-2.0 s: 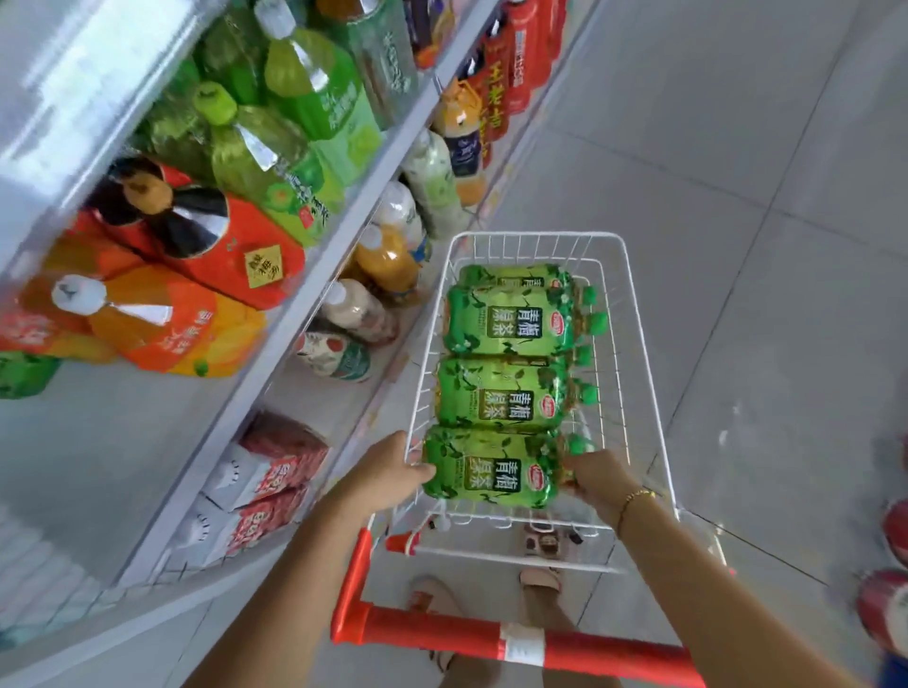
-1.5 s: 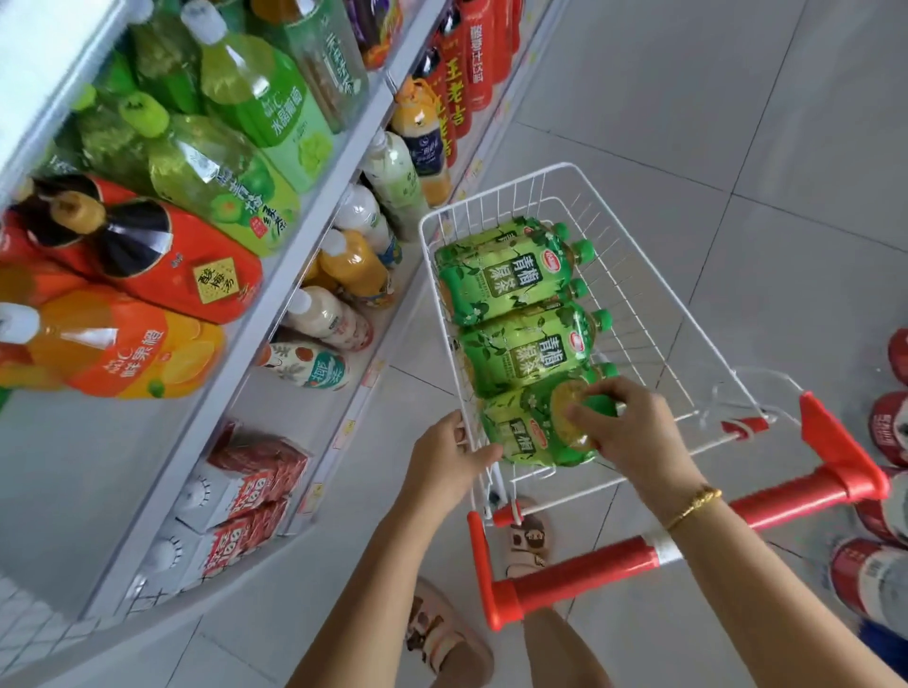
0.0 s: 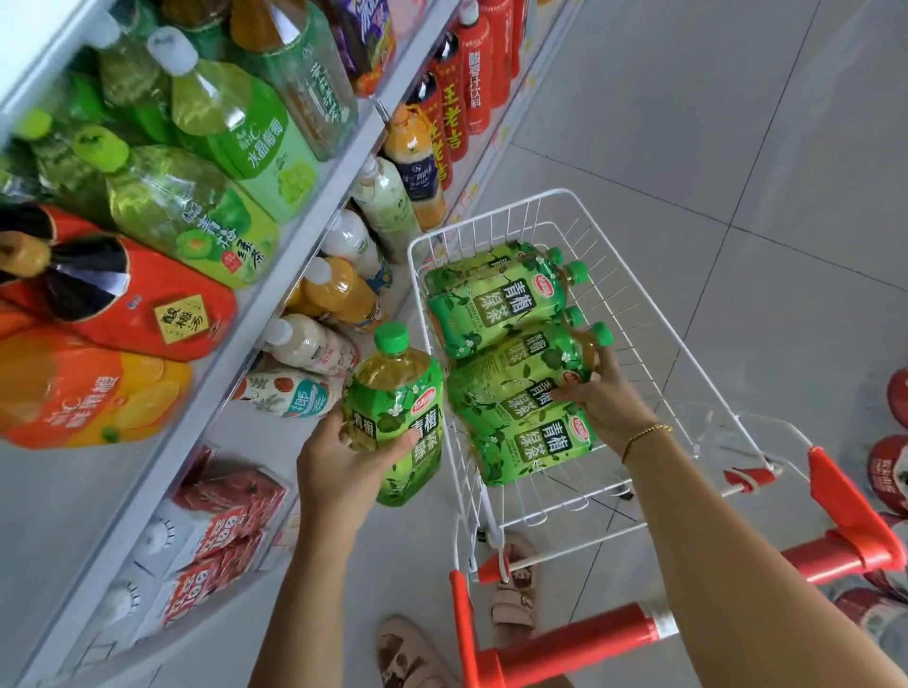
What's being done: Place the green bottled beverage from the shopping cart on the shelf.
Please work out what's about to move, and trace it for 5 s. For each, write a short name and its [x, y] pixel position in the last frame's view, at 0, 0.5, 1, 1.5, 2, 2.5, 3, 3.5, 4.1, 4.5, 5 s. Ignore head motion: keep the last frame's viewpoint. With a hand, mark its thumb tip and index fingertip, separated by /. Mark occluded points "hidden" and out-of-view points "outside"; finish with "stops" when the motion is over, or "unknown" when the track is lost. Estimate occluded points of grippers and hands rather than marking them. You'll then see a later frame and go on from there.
green plum tea bottle: [394, 418] [372, 441] outside outside outside outside outside outside outside stops
green plum tea bottle: [525, 369] [478, 370] [304, 528] outside outside outside outside outside outside outside outside
left hand: [422, 435]/[380, 401] [400, 455]/[356, 418] outside/[44, 623] outside outside outside outside outside outside outside outside
right hand: [547, 402]/[565, 336] [466, 405]/[493, 336] [274, 609]/[342, 471] outside outside outside outside outside outside [2, 471]/[10, 460] [21, 481]/[39, 466]

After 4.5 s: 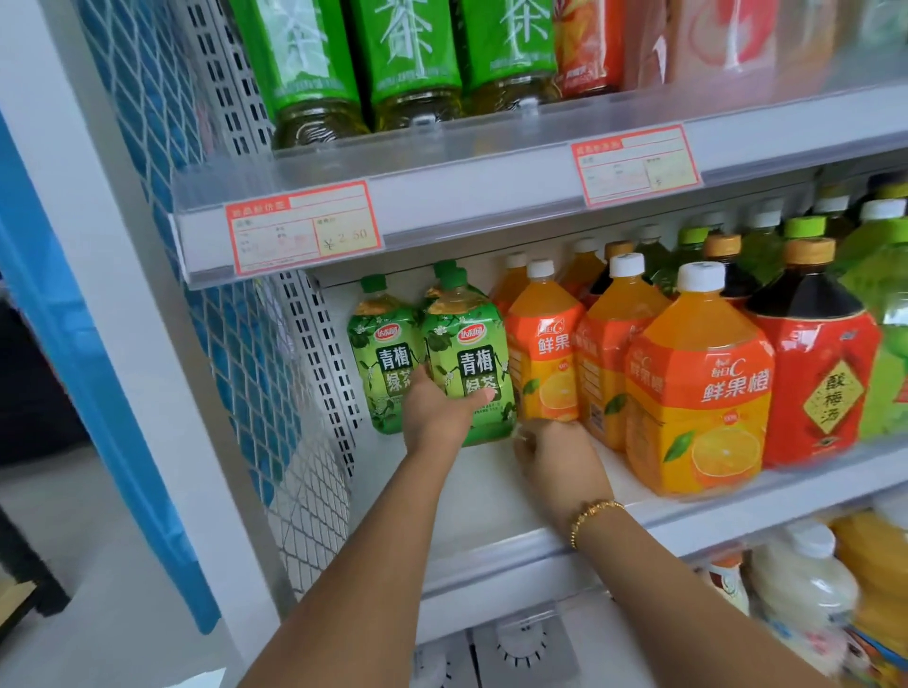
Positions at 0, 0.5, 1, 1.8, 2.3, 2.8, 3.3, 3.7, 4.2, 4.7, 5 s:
green plum tea bottle: [467, 360] [471, 359] [445, 315] stops
left hand: [492, 389]/[441, 371] [480, 410]/[465, 429] outside/[854, 516] outside outside unknown
right hand: [522, 432]/[521, 435] [530, 447]/[537, 453] outside unknown

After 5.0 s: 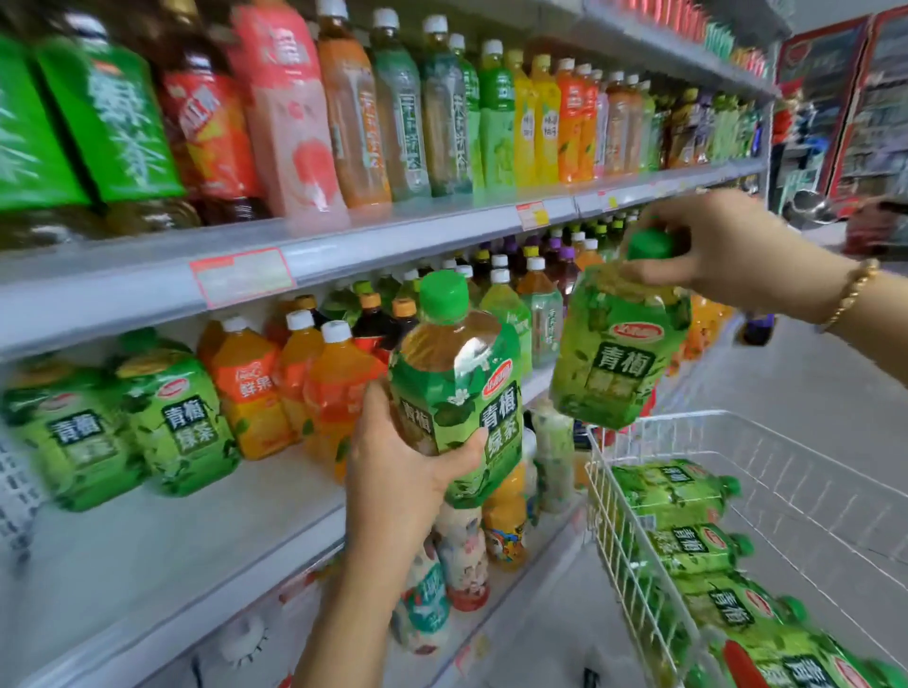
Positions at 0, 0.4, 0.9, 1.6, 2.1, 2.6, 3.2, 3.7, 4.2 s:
green plum tea bottle: [458, 400] [162, 452] [62, 503] [51, 477] [70, 453] [63, 458] stops
green plum tea bottle: [619, 340] [297, 399] [166, 491] [166, 475] [169, 454] [190, 431] [194, 446] stops
left hand: [494, 438]/[430, 377] [230, 489]/[124, 440] [123, 521]/[12, 514] [70, 486]/outside [57, 461]/[19, 451] [216, 500]/[174, 473] [170, 506]/[160, 505] [624, 478]/[614, 467] [667, 510]/[642, 477]
right hand: [614, 267]/[634, 249] [291, 325]/[311, 284] [149, 432]/[149, 387] [157, 512]/[201, 424] [183, 512]/[221, 442] [235, 485]/[244, 426] [246, 486]/[266, 495] [662, 429]/[676, 424] [735, 492]/[698, 450]

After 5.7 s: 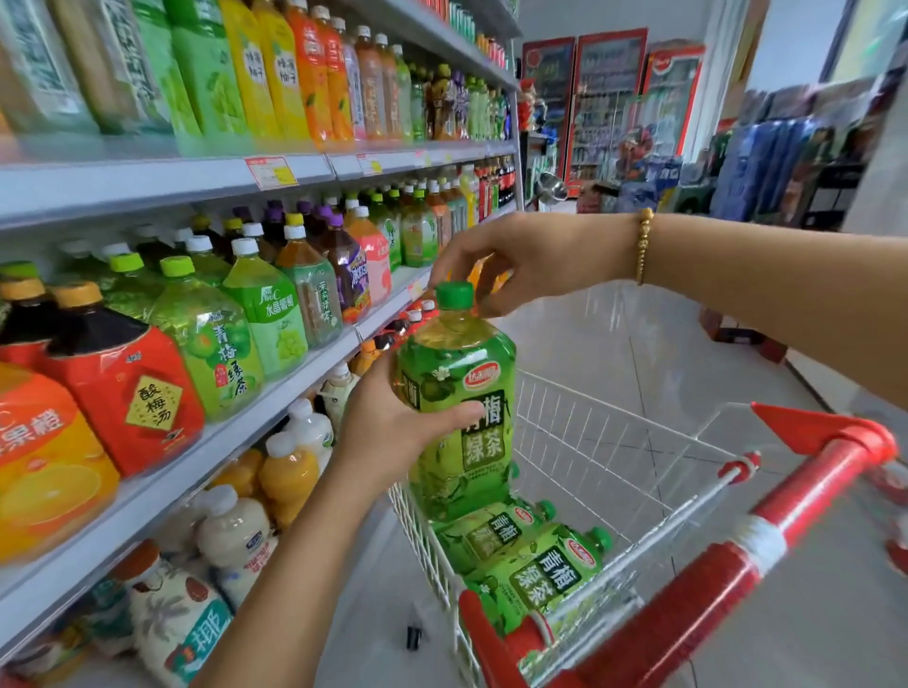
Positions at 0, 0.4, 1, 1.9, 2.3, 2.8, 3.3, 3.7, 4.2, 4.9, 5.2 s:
green plum tea bottle: [458, 411] [400, 398] [376, 397] [178, 514] outside outside outside outside hidden outside outside
green plum tea bottle: [542, 575] [542, 575] [521, 541] [387, 406] outside outside outside outside outside outside outside
left hand: [480, 412]/[437, 351] [436, 406]/[376, 351] [405, 398]/[356, 358] [277, 508]/[165, 437] outside unknown

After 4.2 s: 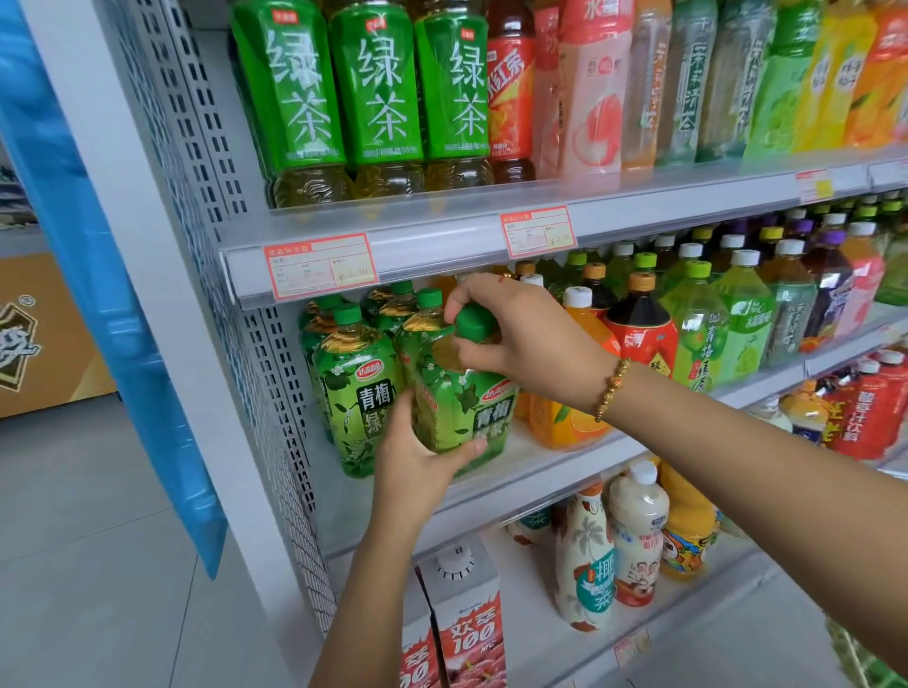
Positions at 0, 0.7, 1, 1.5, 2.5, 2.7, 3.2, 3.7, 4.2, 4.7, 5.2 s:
green plum tea bottle: [360, 390] [361, 387] [361, 389] [357, 390] [333, 345] stops
green plum tea bottle: [465, 394] [464, 400] [462, 399] [450, 399] [408, 474] stops
green plum tea bottle: outside outside outside outside outside outside outside outside outside [863, 419] [810, 465]
left hand: [491, 443]/[432, 383] [439, 441]/[374, 402] [428, 449]/[331, 430] [427, 459]/[327, 433] outside outside outside outside outside outside/[878, 368] outside/[815, 411]
right hand: [451, 345]/[445, 315] [469, 467]/[462, 409] [471, 467]/[458, 415] [453, 461]/[464, 402] outside outside outside outside outside outside outside

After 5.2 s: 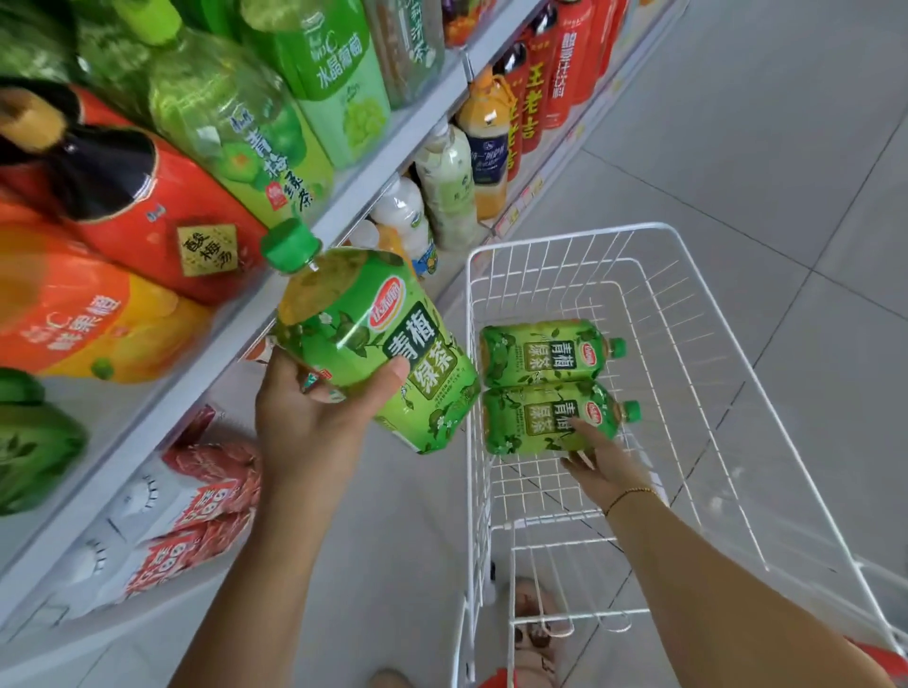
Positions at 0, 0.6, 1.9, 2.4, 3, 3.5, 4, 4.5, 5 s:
green plum tea bottle: [31, 451] [31, 451] [31, 451] [31, 451] outside outside outside outside outside
green plum tea bottle: [376, 343] [163, 586] outside outside outside outside outside outside outside
green plum tea bottle: [553, 417] [607, 419] outside outside outside outside outside outside outside
left hand: [406, 363]/[349, 311] [228, 610]/[117, 564] outside outside outside outside outside outside outside
right hand: [563, 424]/[567, 423] [569, 468]/[664, 388] outside outside outside outside outside [14, 571]/[1, 440] [2, 560]/outside

